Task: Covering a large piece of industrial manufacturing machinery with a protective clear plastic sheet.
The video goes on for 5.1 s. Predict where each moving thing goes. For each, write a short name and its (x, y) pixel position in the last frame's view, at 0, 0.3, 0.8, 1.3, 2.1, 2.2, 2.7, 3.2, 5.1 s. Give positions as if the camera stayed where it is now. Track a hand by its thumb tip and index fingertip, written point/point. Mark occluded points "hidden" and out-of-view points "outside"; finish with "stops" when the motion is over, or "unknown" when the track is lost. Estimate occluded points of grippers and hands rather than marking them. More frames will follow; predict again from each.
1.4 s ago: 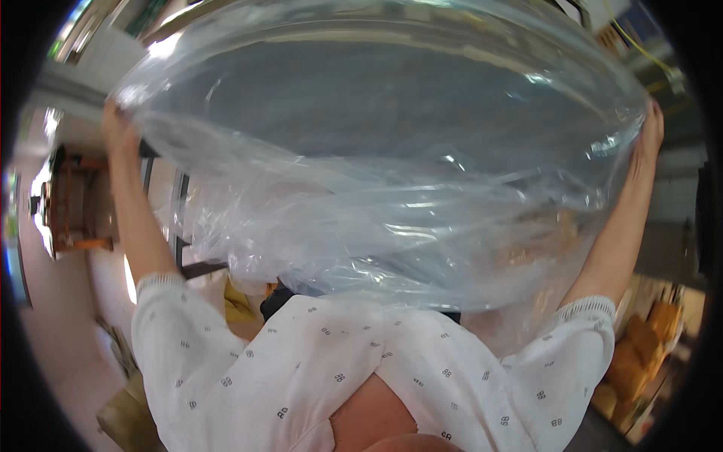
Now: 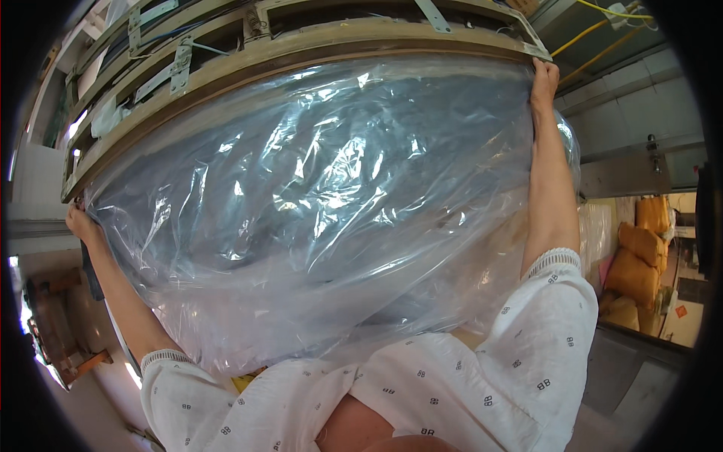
large clear plastic sheet: (328, 209) (320, 199) (321, 206) (389, 245) (312, 324) (330, 329) (378, 282) (349, 240) (370, 218)
left hand: (74, 204)/(78, 197) (85, 192)/(89, 193) (83, 168)/(77, 158) (446, 115)/(439, 125) (53, 363)/(50, 357) (54, 313)/(51, 304) (92, 194)/(89, 197) (89, 275)/(91, 275) (104, 191)/(104, 190)
right hand: (535, 59)/(539, 67) (555, 64)/(546, 70) (557, 142)/(549, 145) (524, 116)/(535, 107) (516, 249)/(517, 243) (548, 273)/(548, 263) (668, 185)/(664, 182) (528, 125)/(534, 100) unknown

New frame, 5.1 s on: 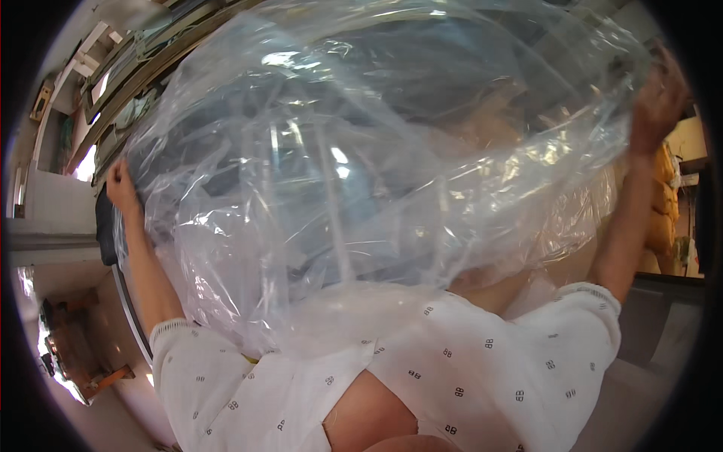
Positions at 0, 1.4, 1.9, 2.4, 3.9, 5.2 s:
large clear plastic sheet: (350, 169) (308, 183) (289, 176) (293, 148) (328, 162) (247, 204)
left hand: (122, 165)/(121, 167) (95, 301)/(96, 296) (100, 212)/(99, 213) (97, 179)/(99, 180) (223, 73)/(215, 68) (121, 160)/(119, 165)

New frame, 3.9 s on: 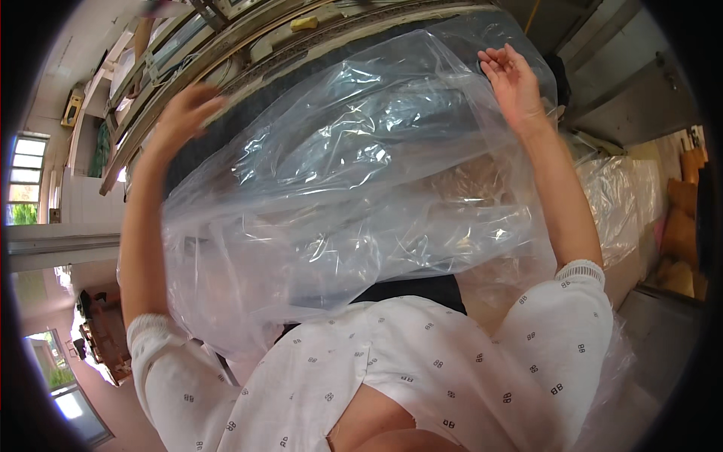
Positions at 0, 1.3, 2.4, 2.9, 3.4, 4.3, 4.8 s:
large clear plastic sheet: (345, 186) (271, 220) (329, 221) (340, 235) (340, 214) (313, 240) (300, 195)
left hand: (223, 100)/(217, 92) (140, 187)/(139, 191) (156, 182)/(159, 182) (157, 179)/(157, 180) (142, 214)/(143, 216) (135, 229)/(135, 232) (137, 236)/(139, 236)
right hand: (509, 48)/(498, 53) (425, 264)/(420, 243) (530, 218)/(524, 185) (576, 230)/(571, 205) unknown

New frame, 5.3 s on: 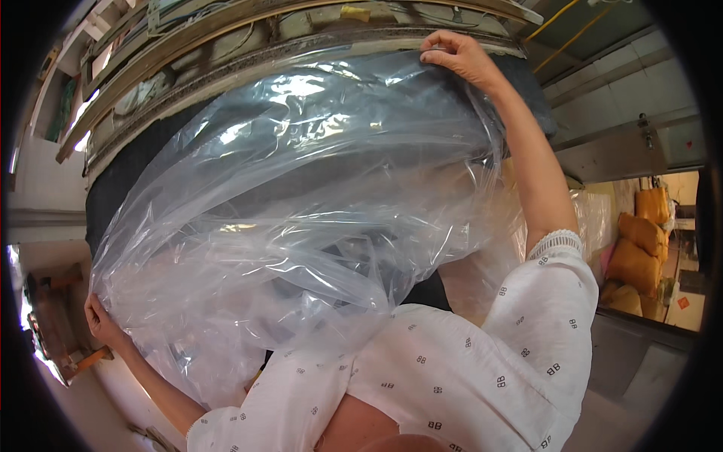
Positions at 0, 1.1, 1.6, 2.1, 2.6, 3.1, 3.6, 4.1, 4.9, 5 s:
large clear plastic sheet: (294, 215) (279, 262) (287, 268) (235, 262) (274, 200) (250, 199) (248, 200) (212, 286) (221, 299) (211, 305)
left hand: (91, 296)/(93, 293) (132, 379)/(132, 373) (184, 381)/(183, 376) (66, 291)/(67, 283) (97, 156)/(98, 155) (99, 157)/(99, 161) (89, 169)/(95, 169) (96, 294)/(92, 292) (230, 378)/(227, 369) (235, 390)/(233, 383)
right hand: (425, 54)/(425, 50) (306, 64)/(320, 57) (286, 83)/(295, 67) outside (439, 26)/(446, 30) (456, 29)/(471, 37) (468, 21)/(471, 33) (486, 154)/(487, 103) (348, 311)/(310, 295) (336, 317)/(298, 307)

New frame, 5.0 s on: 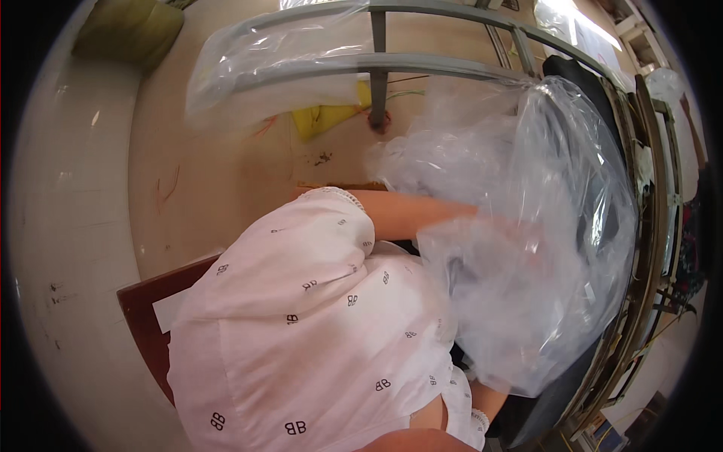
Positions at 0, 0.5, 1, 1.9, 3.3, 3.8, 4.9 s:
large clear plastic sheet: (520, 215) (520, 195) (379, 150) (441, 130) hidden (427, 148) (427, 148)
large clear plastic sheet: hidden hidden hidden (415, 400) (433, 444) (463, 443) (532, 321)
left hand: (322, 127)/(325, 123) (383, 85)/(386, 79) (400, 21)/(405, 12) (400, 143)/(414, 135) (450, 403)/(462, 408) (465, 431)/(466, 428) (616, 75)/(611, 65)
right hand: (475, 325)/(493, 297) (586, 289)/(595, 269) (561, 386)/(566, 380) (467, 438)/(470, 435) (455, 422)/(454, 421) outside (559, 389)/(571, 391)

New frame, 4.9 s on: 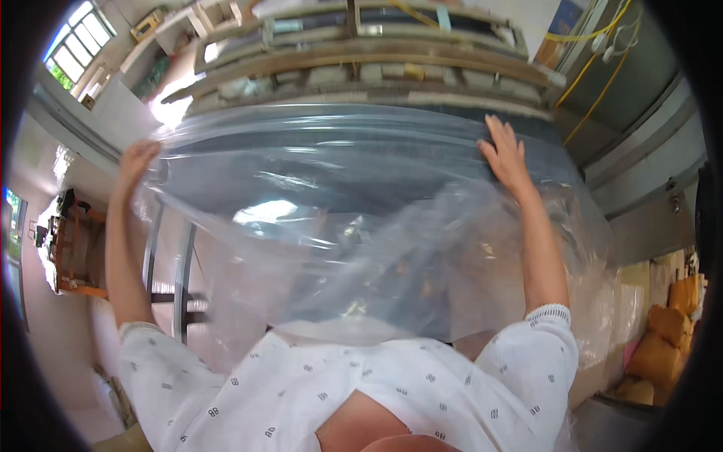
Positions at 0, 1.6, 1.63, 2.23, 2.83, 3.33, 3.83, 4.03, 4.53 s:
large clear plastic sheet: (361, 220) (340, 208) (345, 208) (376, 205) (376, 215) (390, 216) (378, 213) (351, 209) (276, 209)
small yellow block: (413, 71) (413, 71) (413, 71) (422, 71) (424, 81) (540, 102) (518, 96) (437, 80) (232, 97)
left hand: (149, 149)/(148, 146) (207, 157)/(196, 150) (208, 154)/(197, 148) (207, 150)/(195, 141) (203, 149)/(195, 139) (191, 154)/(186, 144) (206, 148)/(197, 138) (203, 150)/(192, 143) (207, 143)/(198, 141)
right hand: (488, 142)/(494, 119) (563, 151)/(571, 144) (565, 149)/(573, 143) (437, 77)/(445, 76) (430, 87)/(435, 83) (544, 109)/(545, 104) (521, 102)/(526, 98) (446, 87)/(452, 83) (239, 101)/(241, 96)

